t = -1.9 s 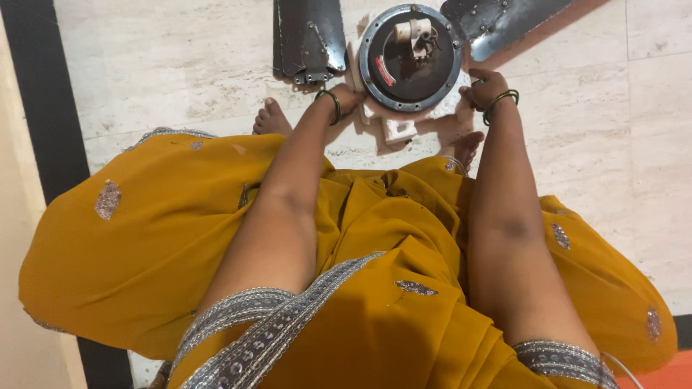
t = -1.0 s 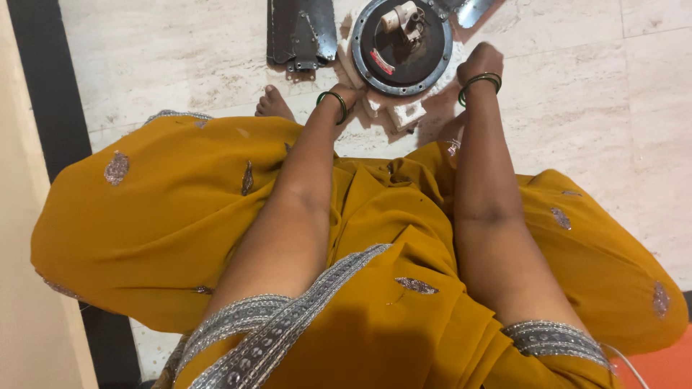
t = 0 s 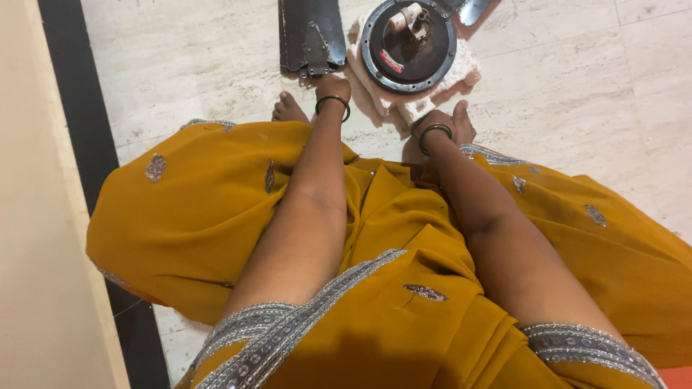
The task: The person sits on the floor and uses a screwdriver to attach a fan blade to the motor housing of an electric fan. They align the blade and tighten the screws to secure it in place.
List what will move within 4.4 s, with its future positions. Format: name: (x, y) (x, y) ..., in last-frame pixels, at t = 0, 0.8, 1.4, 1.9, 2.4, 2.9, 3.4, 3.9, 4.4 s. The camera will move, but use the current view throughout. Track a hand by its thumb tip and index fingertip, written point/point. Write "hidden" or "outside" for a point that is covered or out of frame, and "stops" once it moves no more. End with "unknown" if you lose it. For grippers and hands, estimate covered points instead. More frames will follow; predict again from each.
green-handled screwdriver: hidden hidden hidden hidden (453, 112) (461, 112) (478, 118) (470, 117) (468, 116)
left hand: (342, 82)/(341, 82) (366, 84)/(356, 83) (380, 71)/(380, 76) (368, 109)/(374, 103) (383, 116)/(381, 121) (381, 114)/(381, 115) (389, 125)/(399, 119) (400, 121)/(403, 122) (400, 121)/(402, 122)
right hand: (413, 127)/(423, 127) (417, 125)/(425, 122) (432, 71)/(431, 67) (390, 114)/(389, 106) (430, 96)/(432, 92) (443, 88)/(441, 85) (469, 91)/(468, 86) (458, 86)/(459, 85) (440, 91)/(446, 86)

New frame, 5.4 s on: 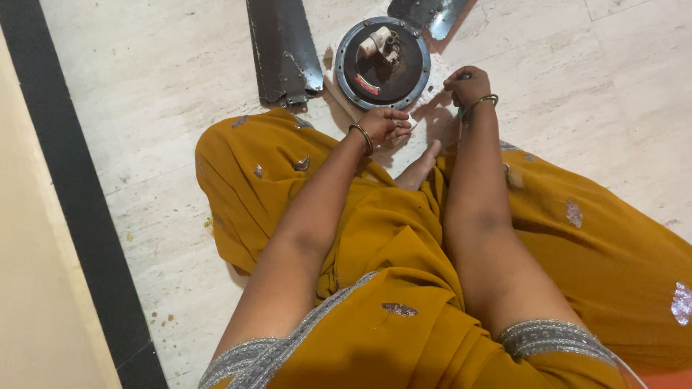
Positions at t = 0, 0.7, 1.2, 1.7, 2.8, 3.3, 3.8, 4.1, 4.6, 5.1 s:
green-handled screwdriver: (461, 111) (443, 113) (468, 100) (460, 107) hidden hidden hidden hidden (469, 103) (432, 111)
left hand: (399, 125)/(406, 117) (401, 104)/(396, 104) (396, 95)/(396, 97) (392, 99)/(393, 99) (357, 91)/(359, 90) (360, 92)/(361, 93) (360, 89)/(361, 91) (366, 88)/(367, 89) (380, 105)/(387, 96) (391, 101)/(383, 84)
right hand: (444, 83)/(449, 80) (409, 111)/(404, 107) (452, 75)/(455, 64) (448, 75)/(451, 70) (437, 85)/(442, 81) (433, 84)/(439, 80) (434, 79)/(440, 75) (434, 73)/(438, 68) (452, 65)/(456, 65) (396, 105)/(389, 101)

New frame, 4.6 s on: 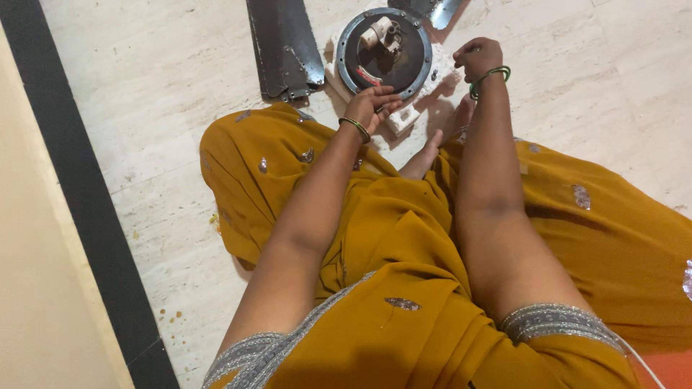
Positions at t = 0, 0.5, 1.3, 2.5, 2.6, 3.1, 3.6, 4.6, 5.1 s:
green-handled screwdriver: (474, 94) (437, 102) (446, 99) (460, 99) (461, 99) hidden hidden (457, 103) (459, 101)
left hand: (384, 98)/(390, 89) (395, 95)/(386, 78) (390, 86)/(404, 84) (390, 105)/(396, 100) (390, 104)/(396, 100) (387, 107)/(393, 102) (387, 110)/(393, 105) (386, 101)/(392, 97) (385, 103)/(391, 99)
right hand: (455, 56)/(459, 56) (400, 97)/(393, 94) (413, 82)/(411, 79) (447, 70)/(448, 69) (449, 68)/(448, 66) (448, 69)/(446, 69) (453, 70)/(450, 69) (442, 70)/(443, 64) (448, 67)/(446, 69)

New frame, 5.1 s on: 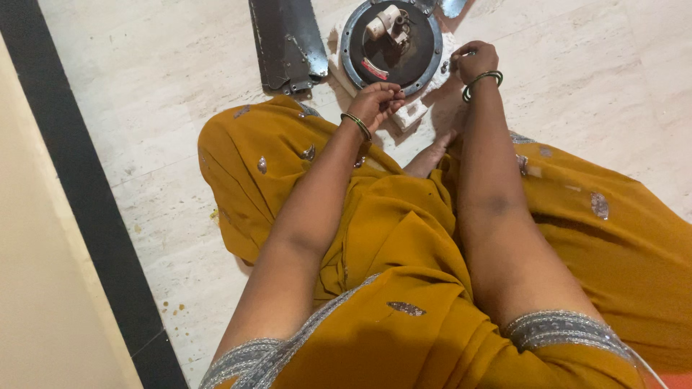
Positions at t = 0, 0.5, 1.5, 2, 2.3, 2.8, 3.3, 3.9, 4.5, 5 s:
round fan motor housing: (391, 46) (391, 46) (391, 46) (391, 46) (391, 46) (391, 46) (391, 46) (393, 47) (389, 19) outside
white foam block: (411, 106) (411, 106) (411, 106) (411, 106) (411, 106) (411, 106) (411, 106) (401, 101) (388, 77) (390, 62)
left hand: (390, 93)/(397, 89) (395, 90)/(402, 86) (395, 90)/(401, 88) (389, 84)/(400, 83) (379, 78)/(388, 79) (394, 81)/(404, 84) (365, 67)/(374, 67) (351, 79)/(344, 79) (354, 75)/(348, 76) (343, 45)/(332, 38)
right hand: (457, 56)/(455, 58) (459, 55)/(461, 55) (453, 62)/(457, 56) (441, 68)/(447, 60) (442, 71)/(445, 61) (455, 50)/(457, 47) (443, 65)/(448, 71) (407, 122)/(421, 125) (425, 84)/(438, 55) (457, 14)/(467, 2)

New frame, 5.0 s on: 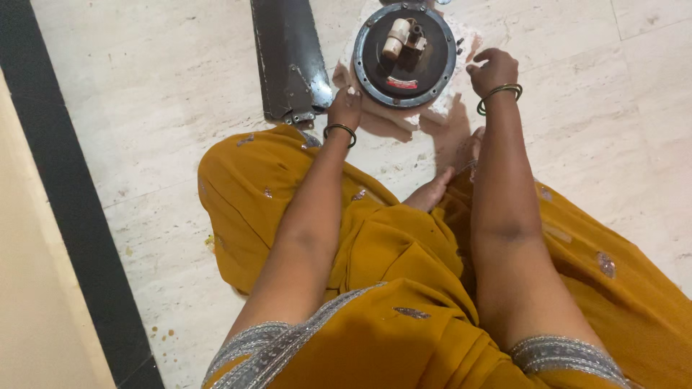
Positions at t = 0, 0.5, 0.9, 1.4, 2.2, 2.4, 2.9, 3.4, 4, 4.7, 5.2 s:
green-handled screwdriver: hidden hidden hidden hidden (466, 112) (466, 102) (464, 98) (500, 89) (520, 90) (519, 91) (515, 94)
dark fan blade: (290, 56) (290, 56) (290, 56) (290, 56) (290, 56) (290, 56) (290, 56) (290, 56) (290, 56) (305, 72) (305, 68)
small dark screw: hidden hidden hidden hidden (450, 79) (450, 64) (450, 58) (493, 45) (503, 45) (514, 44) (508, 48)
left hand: (358, 92)/(348, 85) (358, 93)/(347, 89) (360, 95)/(349, 92) (359, 104)/(345, 92) (368, 130)/(371, 123) (370, 133)/(373, 127) (374, 133)/(375, 129) (375, 138)/(382, 129) (373, 126)/(374, 121) (313, 104)/(298, 113) (311, 105)/(306, 117)
right hand: (465, 71)/(474, 61) (458, 50)/(455, 47) (458, 45)/(458, 44) (451, 51)/(452, 50) (457, 80)/(454, 76) (456, 66)/(453, 63) (453, 60)/(454, 56) (501, 45)/(501, 45) (523, 48)/(530, 44) (521, 49)/(522, 43) (515, 50)/(517, 46)

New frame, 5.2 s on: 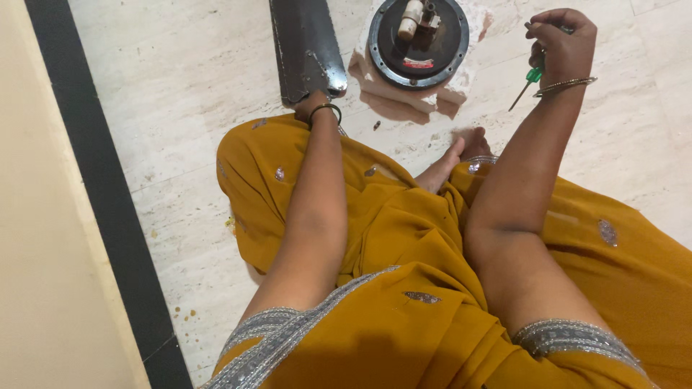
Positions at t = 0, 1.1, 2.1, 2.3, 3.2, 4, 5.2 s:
green-handled screwdriver: (533, 76) (528, 79) (524, 79) (522, 79) (511, 76) (552, 81) (515, 104)
dark fan blade: (306, 49) (314, 47) (312, 44) (311, 37) (350, 14) (566, 72) (613, 49)
small dark screw: (528, 25) (520, 30) (515, 32) (512, 32) hidden hidden hidden
left hand: (317, 91)/(312, 104) (322, 87)/(319, 100) (327, 93)/(319, 106) (321, 77)/(319, 86) (324, 44)/(319, 46) (443, 90)/(435, 91) (468, 96)/(450, 79)
right hand: (535, 26)/(538, 22) (527, 30)/(529, 25) (523, 30)/(523, 26) (519, 32)/(520, 27) (528, 22)/(524, 20) (566, 25)/(566, 24) (513, 63)/(510, 63)

